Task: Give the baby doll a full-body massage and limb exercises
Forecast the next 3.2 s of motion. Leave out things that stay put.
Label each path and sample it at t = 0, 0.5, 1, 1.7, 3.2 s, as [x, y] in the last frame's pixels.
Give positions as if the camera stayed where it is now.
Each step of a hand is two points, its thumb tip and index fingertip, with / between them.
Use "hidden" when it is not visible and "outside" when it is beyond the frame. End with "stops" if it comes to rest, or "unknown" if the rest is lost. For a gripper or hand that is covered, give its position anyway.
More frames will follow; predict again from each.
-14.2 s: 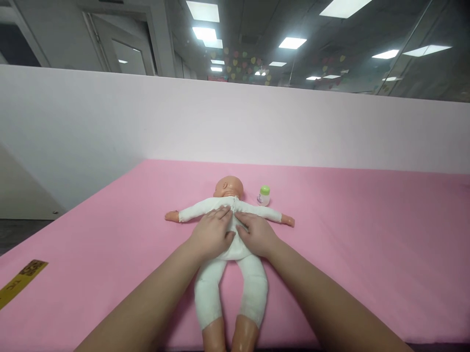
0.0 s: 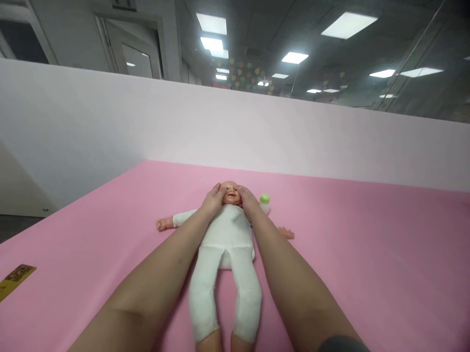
baby doll with white cloth body: [228, 241] [226, 249] stops
right hand: [239, 188]/[234, 188] [232, 191]/[236, 189] [236, 189]/[236, 187] [230, 193]/[235, 187] [232, 193]/[237, 188]

